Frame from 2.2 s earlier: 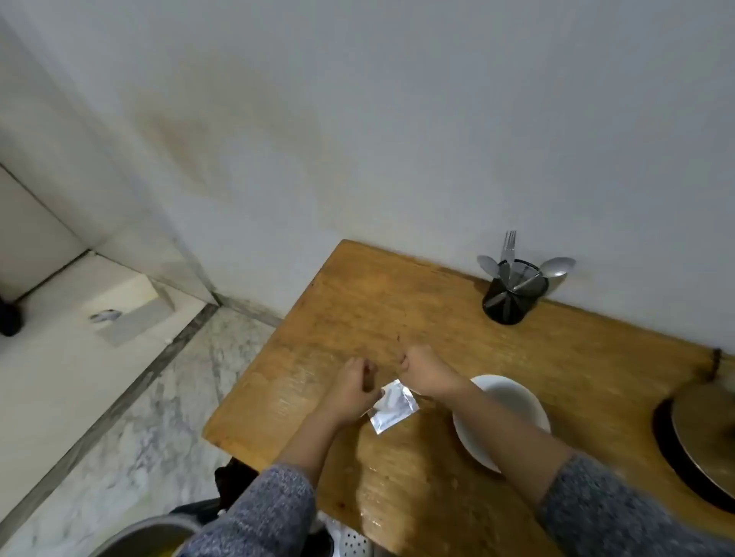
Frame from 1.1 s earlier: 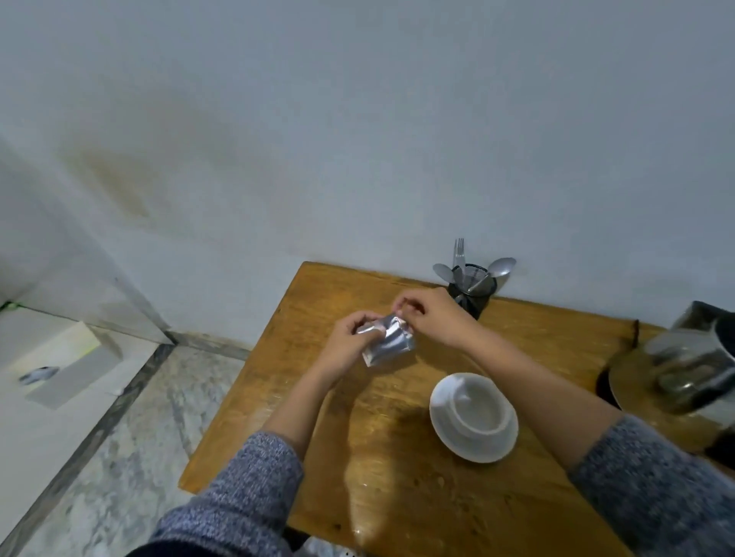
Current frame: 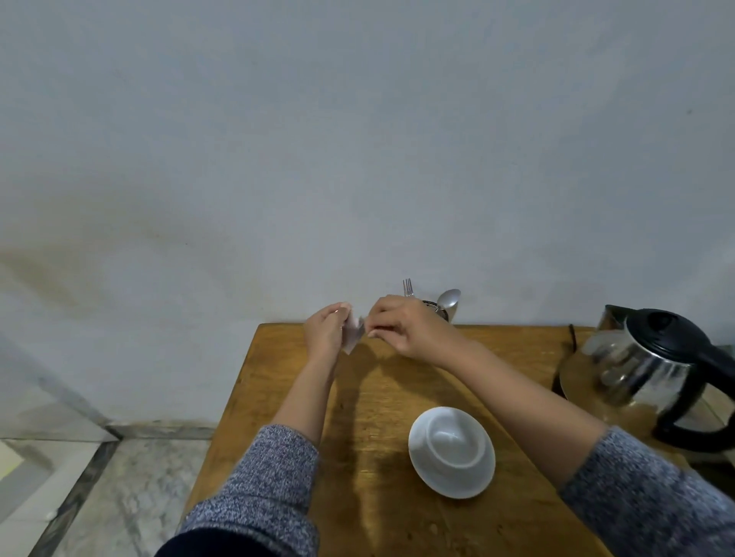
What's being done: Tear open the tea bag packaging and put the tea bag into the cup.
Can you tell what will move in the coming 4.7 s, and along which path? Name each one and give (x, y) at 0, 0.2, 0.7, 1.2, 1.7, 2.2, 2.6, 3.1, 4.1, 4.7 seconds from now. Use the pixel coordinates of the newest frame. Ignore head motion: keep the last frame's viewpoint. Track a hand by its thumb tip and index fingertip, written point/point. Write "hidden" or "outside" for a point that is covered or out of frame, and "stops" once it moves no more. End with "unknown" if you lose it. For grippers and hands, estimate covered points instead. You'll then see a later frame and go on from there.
silver foil tea packet: (351, 333) (333, 336) (286, 339) (237, 399) (269, 390) (416, 355) (477, 405) (466, 420) (449, 421) (452, 426)
narrow silver foil strip: hidden (350, 329) (333, 365) (306, 460) stops
left hand: (349, 309)/(355, 312) (325, 312)/(329, 315) (275, 320)/(279, 325) (224, 381)/(224, 388) (260, 371)/(262, 374) (411, 340)/(411, 339) (463, 407)/(464, 385) (458, 414)/(463, 414) (441, 420)/(441, 419) (442, 424)/(442, 420)
right hand: (371, 331)/(366, 332) (357, 342)/(352, 342) (341, 347)/(332, 349) (321, 440)/(313, 447) (322, 441)/(317, 432) (410, 374)/(413, 378) (490, 410)/(494, 407) (482, 412)/(474, 410) (468, 414)/(462, 412) (462, 416)/(464, 415)

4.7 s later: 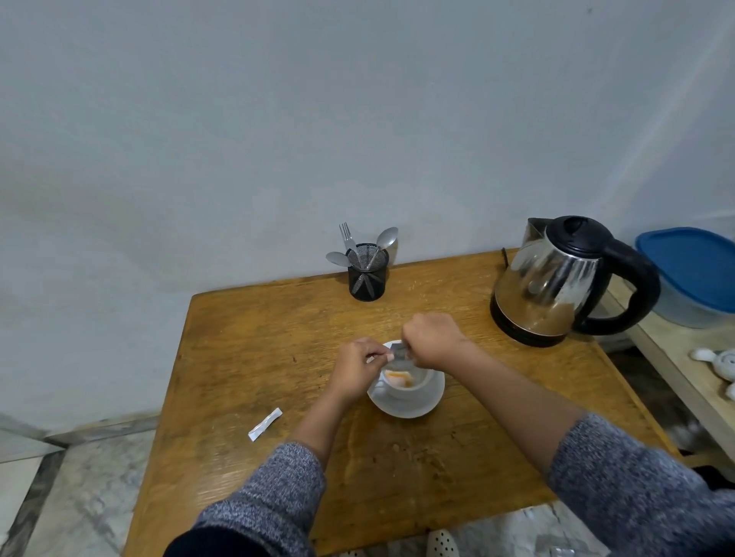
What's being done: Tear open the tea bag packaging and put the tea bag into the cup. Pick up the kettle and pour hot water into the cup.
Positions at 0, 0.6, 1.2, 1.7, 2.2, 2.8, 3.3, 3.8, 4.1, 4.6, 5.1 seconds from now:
silver foil tea packet: (401, 356) (336, 353) (287, 427) (292, 435) (286, 436) stops
steel electric kettle with black handle: (559, 281) (559, 281) (559, 281) (559, 281) (559, 281) (561, 281) (560, 276) (562, 256) (517, 311) (512, 342) (517, 349)
left hand: (390, 355)/(391, 352) (320, 364)/(323, 366) (263, 441)/(278, 435) (275, 432)/(276, 418) (376, 368)/(387, 364) (380, 373)/(387, 369) (379, 374)/(386, 372) (378, 372)/(386, 370) (377, 371)/(382, 372) stops
right hand: (408, 344)/(410, 343) (357, 346)/(351, 342) (308, 417)/(301, 416) (311, 408)/(306, 412) (567, 196)/(544, 200) (659, 266)/(636, 269) (648, 268)/(635, 277) (661, 231)/(649, 250) (602, 257)/(591, 281) (558, 275)/(573, 310) (539, 281)/(564, 312)

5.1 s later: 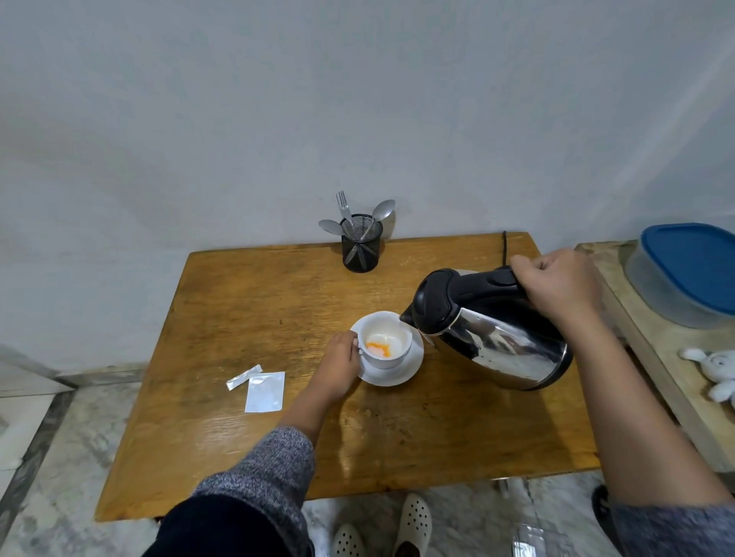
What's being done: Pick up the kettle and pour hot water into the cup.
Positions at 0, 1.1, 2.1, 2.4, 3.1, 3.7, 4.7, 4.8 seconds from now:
steel electric kettle with black handle: (491, 326) (489, 332) (486, 333) (483, 334) (480, 334) stops
right hand: (519, 259)/(538, 291) (516, 267)/(531, 297) (508, 265)/(524, 298) (504, 266)/(520, 298) (498, 266)/(512, 296) (499, 265)/(514, 295) (491, 263)/(504, 293) (491, 262)/(505, 293)

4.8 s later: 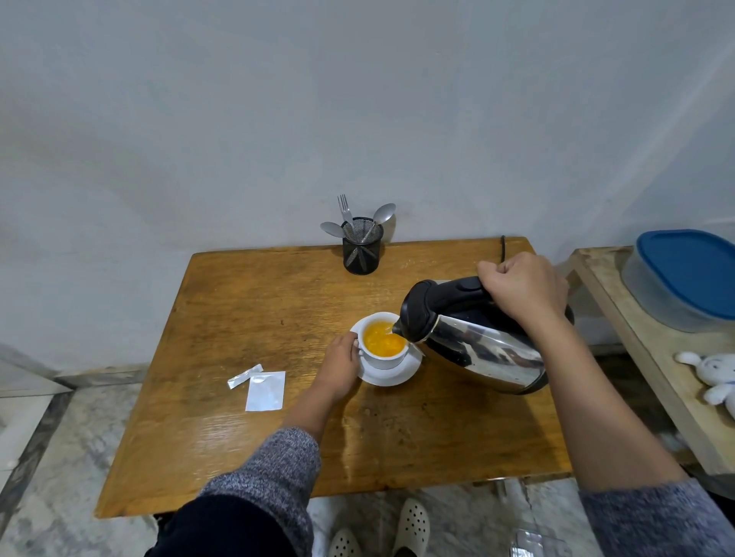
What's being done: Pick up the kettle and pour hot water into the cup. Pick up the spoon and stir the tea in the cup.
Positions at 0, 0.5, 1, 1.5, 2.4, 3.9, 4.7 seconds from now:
steel electric kettle with black handle: (474, 335) (484, 335) (496, 334) (520, 317) (543, 274) (549, 271) (549, 271)
right hand: (489, 263)/(502, 292) (503, 268)/(518, 294) (529, 266)/(543, 298) (623, 286)/(601, 306) (648, 283)/(629, 290) (433, 233)/(423, 233) (360, 232)/(359, 228)

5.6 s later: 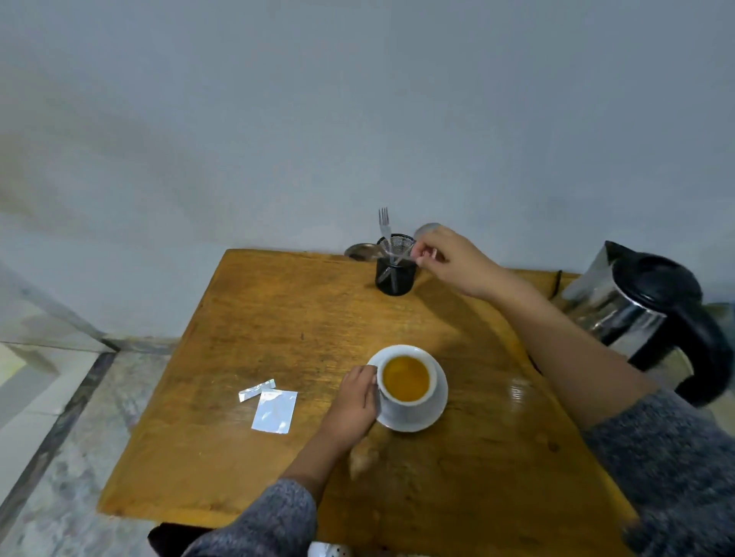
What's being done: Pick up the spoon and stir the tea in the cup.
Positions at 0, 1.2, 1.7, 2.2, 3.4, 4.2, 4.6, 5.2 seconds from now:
small metal spoon: (394, 255) (415, 367) (423, 366) (416, 378) (419, 371) (424, 379) (409, 376) (417, 377)
right hand: (422, 258)/(413, 262) (413, 358)/(411, 365) (432, 349)/(429, 359) (418, 363)/(418, 368) (427, 356)/(425, 363) (430, 364)/(428, 369) (411, 363)/(409, 370) (422, 367)/(420, 371)

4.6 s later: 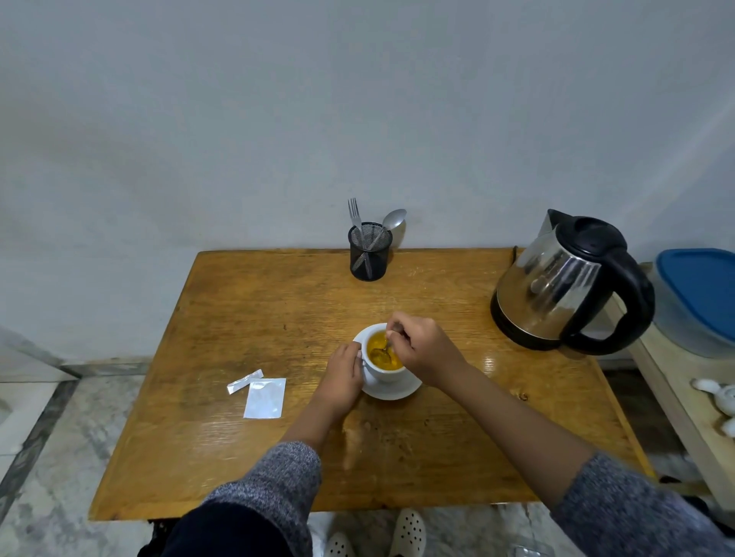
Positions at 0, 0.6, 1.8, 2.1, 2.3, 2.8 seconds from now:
small metal spoon: (392, 340) (399, 339) (449, 310) (463, 340) (455, 352) (449, 356)
right hand: (393, 330)/(391, 336) (402, 332)/(401, 336) (487, 305)/(484, 305) (490, 350)/(490, 346) (465, 378)/(473, 370) (447, 397)/(449, 378)

